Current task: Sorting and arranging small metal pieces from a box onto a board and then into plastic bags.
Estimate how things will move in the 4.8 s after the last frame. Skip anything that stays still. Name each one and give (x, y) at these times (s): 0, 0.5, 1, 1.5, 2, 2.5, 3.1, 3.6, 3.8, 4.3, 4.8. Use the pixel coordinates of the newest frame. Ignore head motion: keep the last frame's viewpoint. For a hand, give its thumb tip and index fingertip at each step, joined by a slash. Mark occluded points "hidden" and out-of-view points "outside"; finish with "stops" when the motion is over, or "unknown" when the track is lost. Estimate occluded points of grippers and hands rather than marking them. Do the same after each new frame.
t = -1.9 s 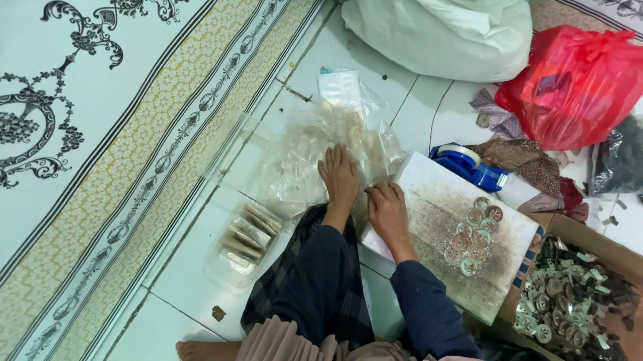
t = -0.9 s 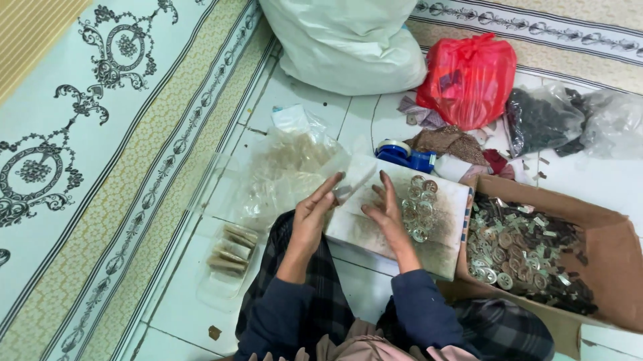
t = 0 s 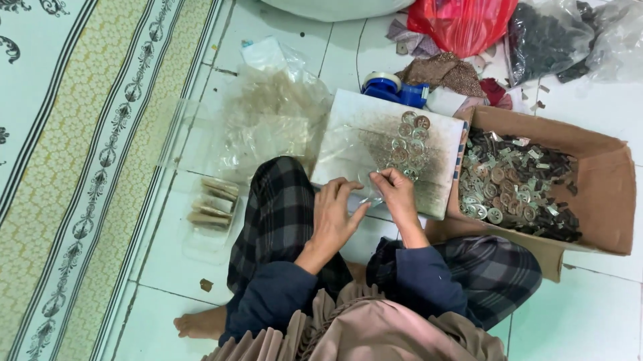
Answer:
small clear plastic bag: (344, 165) (355, 156) (354, 156) (350, 147) (371, 159) (402, 169) (392, 185) (396, 182) (403, 171) (390, 158) (387, 156)
round metal disc: (422, 122) (422, 122) (422, 122) (422, 122) (413, 131) (438, 148) (409, 169) hidden hidden hidden hidden
round metal disc: (409, 118) (409, 118) (409, 118) (409, 118) (409, 118) (409, 118) (409, 118) (409, 118) (409, 118) (403, 130) (414, 130)
left hand: (370, 205)/(362, 186) (367, 202)/(367, 193) (370, 200)/(369, 191) (342, 179)/(346, 170) (352, 166)/(360, 152) (385, 156)/(385, 153) (390, 169)/(392, 165) (381, 163)/(386, 158) (381, 163)/(384, 158) (373, 154)/(380, 145) (368, 154)/(375, 134)
right hand: (371, 175)/(373, 180) (375, 171)/(376, 171) (379, 168)/(378, 167) (405, 148)/(405, 142) (407, 139)/(415, 128) (441, 155)/(452, 152) (419, 173)/(424, 176) (413, 170)/(410, 163) (432, 135)/(430, 128) (397, 140)/(399, 124) (414, 131)/(424, 109)

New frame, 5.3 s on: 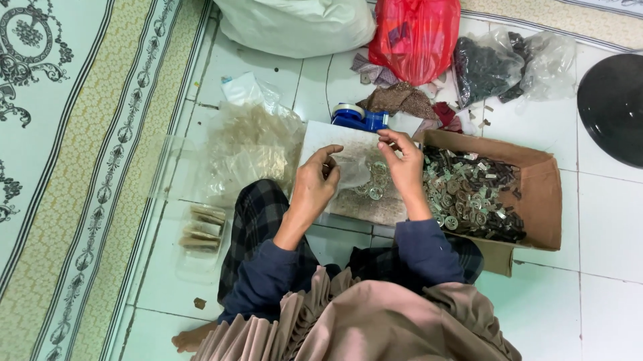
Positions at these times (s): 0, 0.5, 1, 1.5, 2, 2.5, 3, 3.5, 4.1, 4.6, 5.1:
small clear plastic bag: (352, 171) (354, 174) (356, 175) (356, 177) (358, 178) (359, 176) (357, 177) (359, 181) (354, 178) (333, 185) (326, 179)
round metal disc: (376, 193) (376, 193) (376, 193) (376, 193) (376, 193) (376, 193) (376, 194) (377, 195) (359, 179) hidden hidden
left hand: (335, 170)/(339, 149) (337, 173)/(342, 152) (339, 172)/(342, 151) (337, 175)/(342, 154) (338, 176)/(343, 155) (341, 175)/(344, 154) (339, 175)/(342, 154) (339, 177)/(343, 158) (338, 174)/(341, 154) (315, 174)/(319, 153) (291, 155)/(295, 144)
right hand: (379, 143)/(379, 131) (370, 171)/(369, 163) (389, 166)/(399, 159) (376, 180)/(381, 160) (379, 179)/(386, 170) (381, 160)/(385, 149) (363, 189)/(370, 175) (372, 196)/(376, 186) (356, 188)/(358, 174) (343, 196)/(337, 172) (346, 183)/(356, 178)

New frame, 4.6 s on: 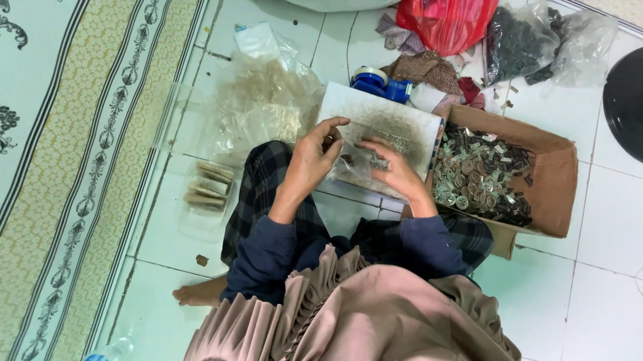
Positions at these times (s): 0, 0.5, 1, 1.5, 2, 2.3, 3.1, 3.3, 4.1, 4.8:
small clear plastic bag: (354, 156) (345, 149) (379, 133) (382, 161) (383, 167) stops
left hand: (339, 143)/(345, 120) (315, 120)/(319, 108) (324, 137)/(327, 124) (336, 155)/(340, 147) (381, 176)/(379, 181) (377, 191)/(372, 182) (355, 181)/(351, 169) (355, 181)/(352, 167) (364, 193)/(378, 177) (364, 194)/(368, 181)
right hand: (361, 170)/(358, 143) (365, 156)/(377, 152) (390, 127)/(392, 127) (392, 183)/(392, 178) (392, 198)/(391, 194) (389, 187)/(390, 184) (385, 173)/(382, 172) (378, 174)/(376, 163) (371, 201)/(375, 182) (374, 199)/(377, 184)

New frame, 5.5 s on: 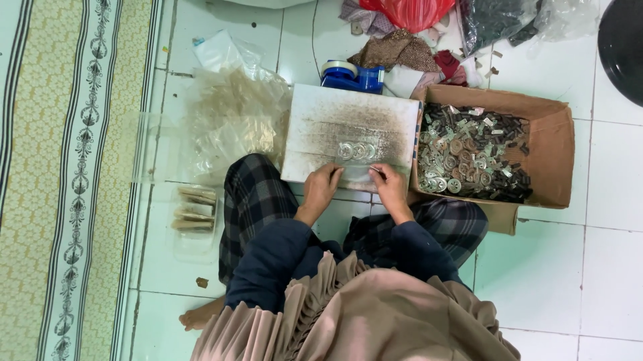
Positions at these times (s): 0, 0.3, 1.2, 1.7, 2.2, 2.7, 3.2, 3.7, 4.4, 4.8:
left hand: (342, 170)/(341, 170) (336, 166)/(336, 160) (346, 181)/(349, 168) (342, 165)/(341, 162) (344, 174)/(344, 165) (340, 164)/(339, 157) (341, 167)/(353, 162) (337, 166)/(350, 160) stops
right hand: (370, 171)/(370, 167) (367, 169)/(371, 162) (364, 179)/(365, 167) (370, 166)/(378, 162) (367, 174)/(371, 164) (369, 163)/(376, 165) (372, 164)/(379, 161) (383, 85)/(381, 81) (370, 88)/(371, 85) (369, 89)/(373, 86)

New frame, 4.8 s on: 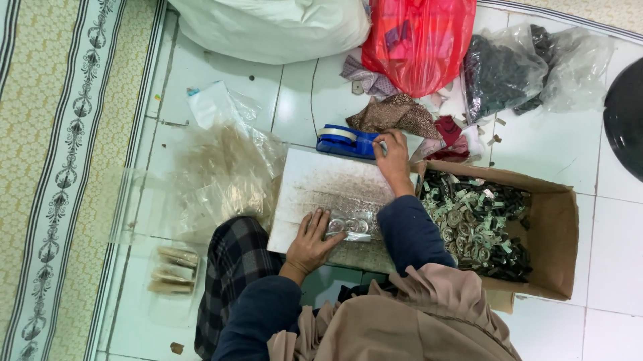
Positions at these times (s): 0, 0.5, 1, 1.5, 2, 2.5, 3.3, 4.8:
small clear plastic bag: (350, 229) (350, 229) (349, 228) (350, 225) (350, 225) (350, 229) (352, 235) (164, 319)
left hand: (331, 236)/(345, 231) (329, 235)/(345, 230) (330, 235)/(345, 230) (331, 232)/(346, 227) (333, 233)/(346, 228) (332, 234)/(347, 227) (342, 243)/(350, 234) (168, 310)/(165, 302)
right hand: (373, 145)/(377, 142) (382, 144)/(387, 129) (393, 141)/(402, 127) (385, 144)/(391, 132) (401, 134)/(409, 123) (386, 195)/(397, 181) (360, 234)/(372, 220) (181, 318)/(160, 293)

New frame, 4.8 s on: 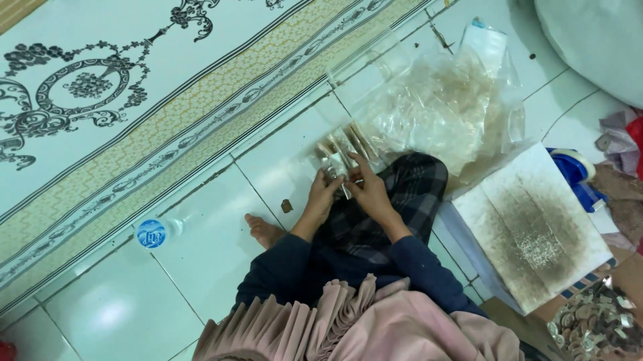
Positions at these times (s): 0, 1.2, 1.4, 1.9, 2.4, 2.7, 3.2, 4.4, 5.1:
small clear plastic bag: (340, 174) (320, 167) stops
brown patterned cloth: (621, 191) (621, 191) (621, 191) (621, 191) (613, 192) (612, 199) outside (548, 267) (514, 259)
left hand: (348, 171)/(326, 164) (333, 183)/(316, 159) (392, 182)/(390, 160) (540, 257)/(559, 248) (532, 246)/(550, 237) (536, 247)/(553, 239) (535, 244)/(541, 242) (515, 252)/(494, 240) (517, 230)/(522, 243)
right hand: (347, 185)/(351, 155) (409, 187)/(407, 178) (493, 223)/(496, 214) (595, 258)/(604, 251) (599, 204)/(611, 178) (604, 202)/(607, 195) outside (570, 299)/(518, 271) (535, 315)/(501, 284)

